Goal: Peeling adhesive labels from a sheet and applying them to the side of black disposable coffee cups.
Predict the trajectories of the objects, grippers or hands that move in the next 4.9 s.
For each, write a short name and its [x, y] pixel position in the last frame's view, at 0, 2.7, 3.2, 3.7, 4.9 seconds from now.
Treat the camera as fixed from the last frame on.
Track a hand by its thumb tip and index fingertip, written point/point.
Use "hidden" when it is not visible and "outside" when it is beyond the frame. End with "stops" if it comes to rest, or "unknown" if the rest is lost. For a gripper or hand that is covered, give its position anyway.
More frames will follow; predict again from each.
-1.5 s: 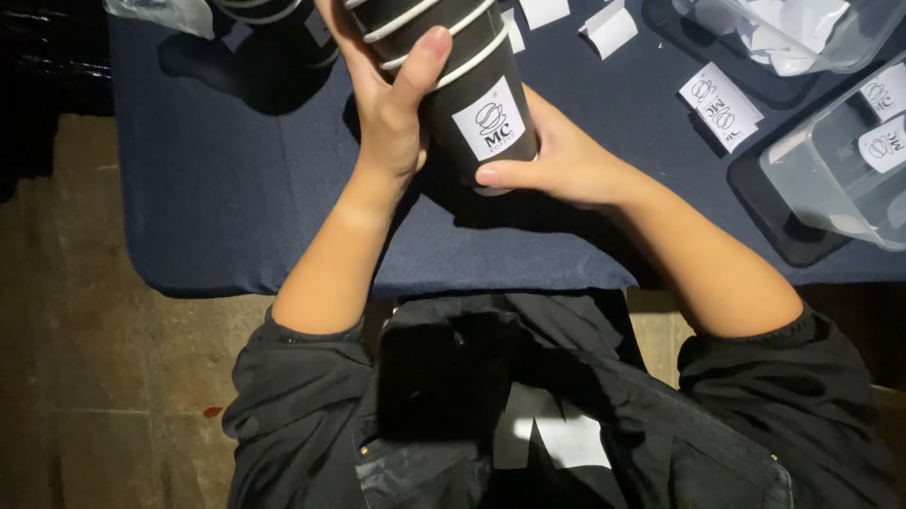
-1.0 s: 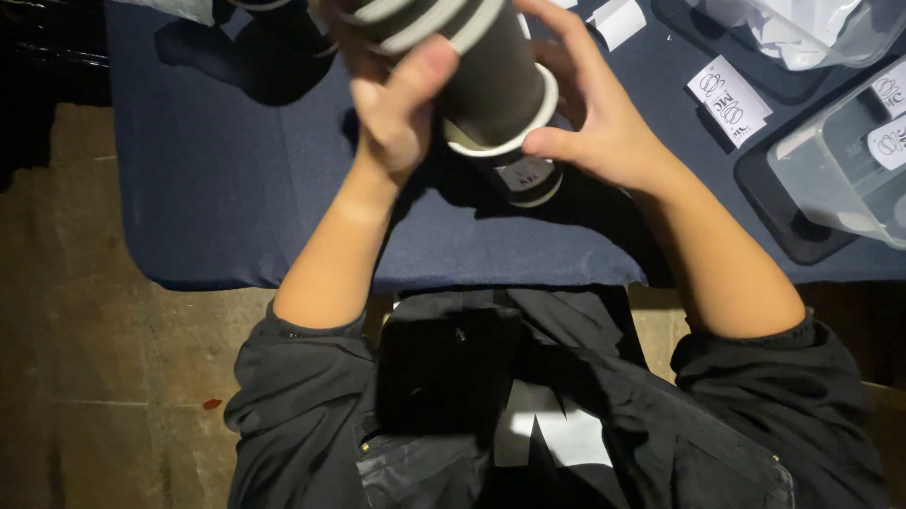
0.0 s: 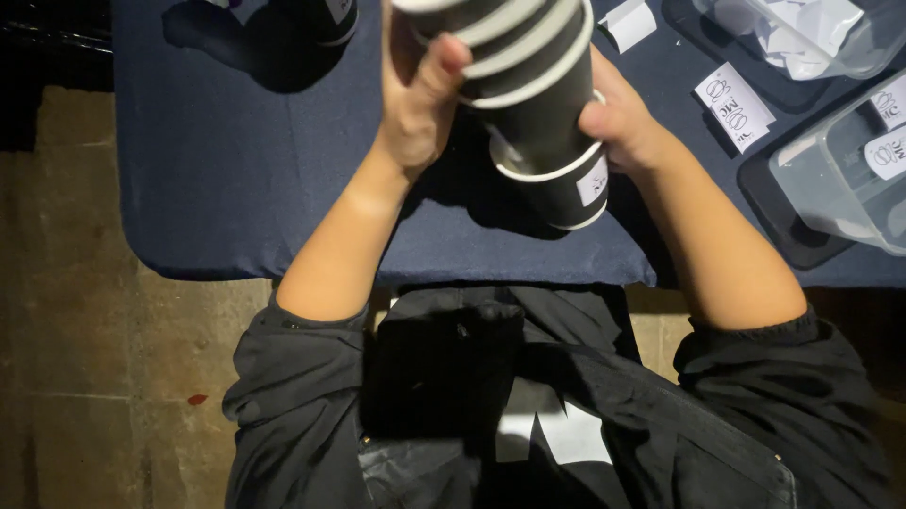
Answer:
stack of black paper cups: [524, 92] hidden outside stops
white MC logo label: [628, 24] [628, 24] [628, 24] [628, 24] [647, 20]
right hand: [586, 117]/[534, 28] [655, 45]/outside [667, 42]/outside outside [654, 52]/outside

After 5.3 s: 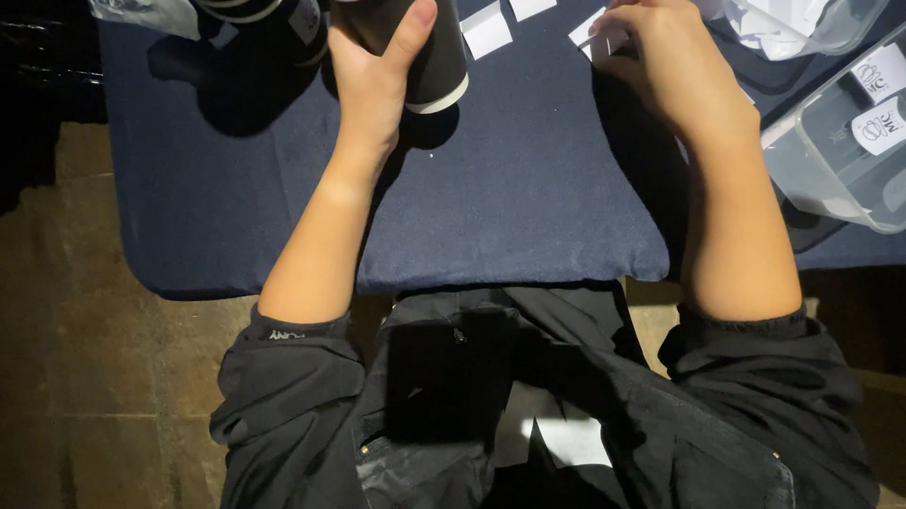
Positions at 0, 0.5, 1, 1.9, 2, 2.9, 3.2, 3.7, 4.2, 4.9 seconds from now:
stack of black paper cups: [413, 45] [431, 54] [442, 60] [480, 83] [485, 85] [497, 104] [485, 98] [479, 74] stops
white MC logo label: [596, 34] [609, 38] [565, 42] [604, 34] [601, 38] [573, 34] [564, 32] [540, 64] [512, 78] [503, 72]
left hand: [428, 4]/outside [440, 16]/outside [442, 20]/outside [466, 78]/[510, 32] [470, 81]/[496, 38] [469, 124]/[506, 65] [455, 91]/[514, 51] [431, 27]/[476, 4] [447, 39]/outside [488, 61]/[455, 7]
right hand: [609, 68]/[604, 64] [633, 66]/[621, 47] [583, 58]/[574, 32] [569, 31]/[575, 50] [570, 27]/[556, 48] [567, 45]/[576, 2] [575, 15]/[607, 5] [540, 77]/[563, 58] [511, 83]/[566, 54] [541, 52]/[557, 46]

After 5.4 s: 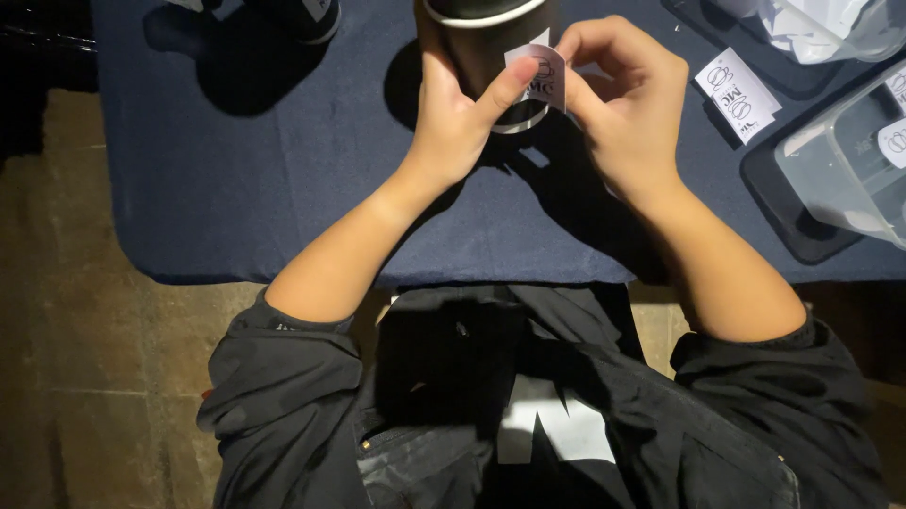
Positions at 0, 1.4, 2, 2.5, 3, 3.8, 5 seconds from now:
stack of black paper cups: [495, 54] [487, 47] [476, 45] [442, 45] [512, 50] [742, 20] [454, 46]
white MC logo label: [537, 75] [510, 49] [496, 28] [419, 33] [521, 96] hidden hidden
left hand: [528, 62]/outside [481, 37]/outside [422, 5]/outside outside [522, 71]/[490, 1] [523, 54]/[513, 38] outside
right hand: [537, 57]/[558, 65] [515, 84]/outside [516, 85]/[457, 55] [617, 52]/[612, 27] unknown

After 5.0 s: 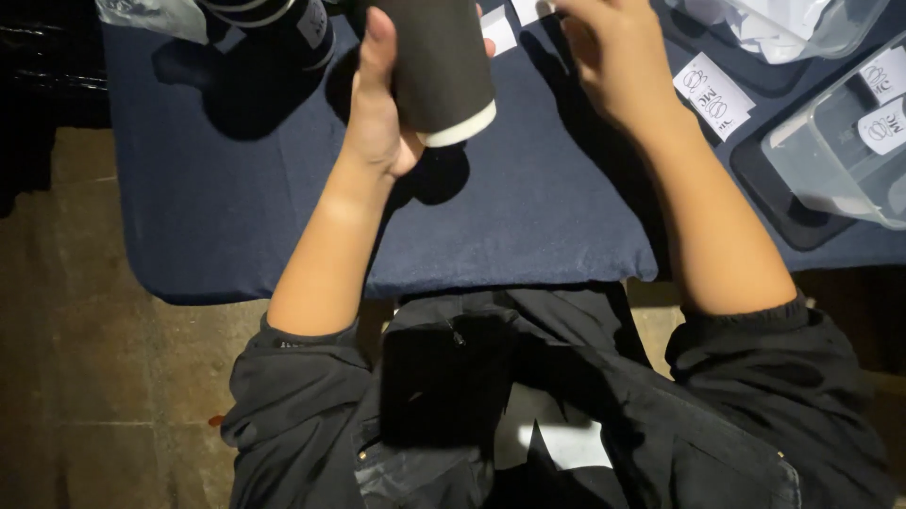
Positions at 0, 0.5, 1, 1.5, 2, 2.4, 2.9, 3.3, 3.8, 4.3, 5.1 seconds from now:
stack of black paper cups: [440, 66] [449, 66] [454, 72] [453, 68] [496, 71] [492, 77] [495, 74] [495, 74] [487, 73] [489, 72] [473, 65]
white MC logo label: [531, 9] [529, 16] [564, 6] [589, 28] [542, 73] [536, 78] [538, 78] [539, 79] [522, 79] [520, 72] [493, 52]
left hand: [386, 22]/[461, 5] [423, 47]/[486, 19] [413, 24]/[483, 25] [401, 16]/[452, 19] [443, 35]/[496, 19] [452, 52]/[472, 18] [509, 84]/[475, 28] [513, 88]/[471, 22] [510, 71]/[469, 17] [510, 74]/[473, 18] [475, 58]/[458, 12]
right hand: [574, 18]/outside [548, 42]/[546, 24] outside/[604, 4] [583, 28]/[588, 5] [521, 79]/[548, 61] [518, 86]/[577, 51] [521, 84]/[582, 50] [522, 87]/[580, 51] [555, 56]/[556, 42] [550, 48]/[575, 31] [513, 67]/outside

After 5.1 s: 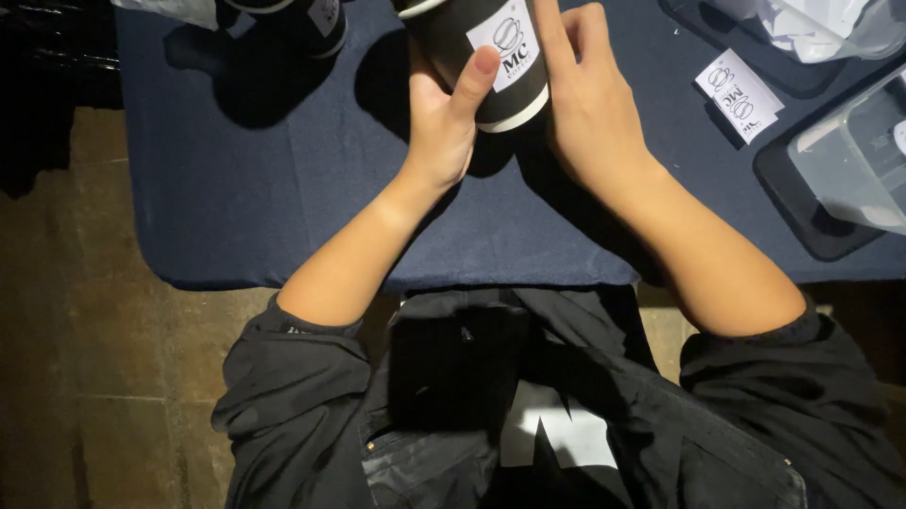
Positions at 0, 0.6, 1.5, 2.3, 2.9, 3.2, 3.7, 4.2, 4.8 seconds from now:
stack of black paper cups: [486, 57] [467, 52] [454, 42] [732, 42] [491, 73] [531, 62] [498, 55] [456, 41] [472, 45]
white MC logo label: [507, 44] [496, 43] [467, 26] [561, 141] [447, 40] hidden hidden hidden hidden
left hand: [488, 50]/[472, 1] [476, 28]/outside [468, 16]/outside [562, 144]/[543, 28] [429, 77]/[422, 36] [534, 107]/outside [474, 67]/outside [451, 8]/outside outside
right hand: [528, 60]/outside [513, 121]/[464, 91] unknown

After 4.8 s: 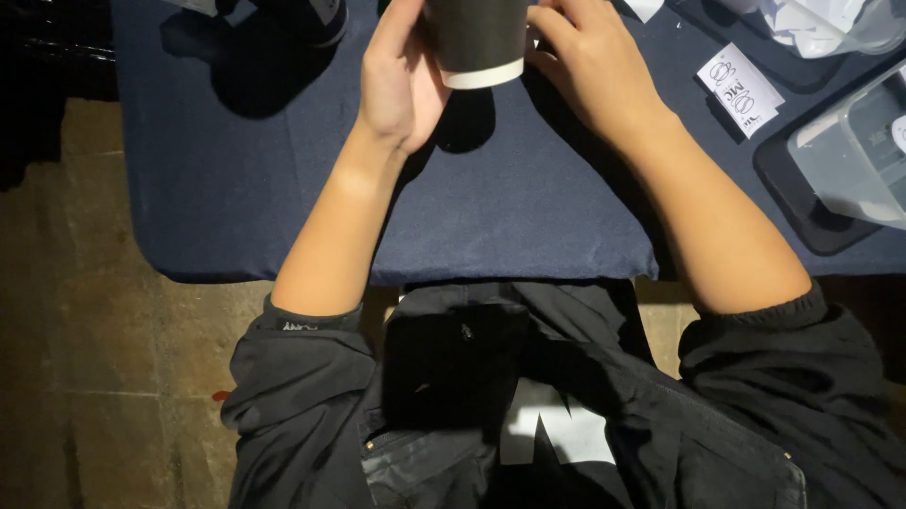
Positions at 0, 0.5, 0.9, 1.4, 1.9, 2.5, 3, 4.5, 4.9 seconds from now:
stack of black paper cups: [478, 38] [476, 33] [482, 41] [502, 49] [501, 46] [498, 47] [479, 38] [531, 26] [685, 18]
white MC logo label: [535, 18] [547, 18] [571, 22] [545, 37] [546, 35] [524, 29] [503, 13] [542, 65] [572, 111]
left hand: outside outside [452, 1]/outside [493, 30]/outside [526, 47]/outside [511, 34]/outside [489, 29]/outside [534, 70]/outside [557, 110]/outside
right hand: [530, 48]/[519, 16] [550, 41]/[565, 11] [559, 27]/[580, 21] [531, 49]/[561, 40] [529, 45]/[559, 42] [557, 11]/[577, 4] [572, 47]/outside [604, 1]/outside [646, 4]/outside

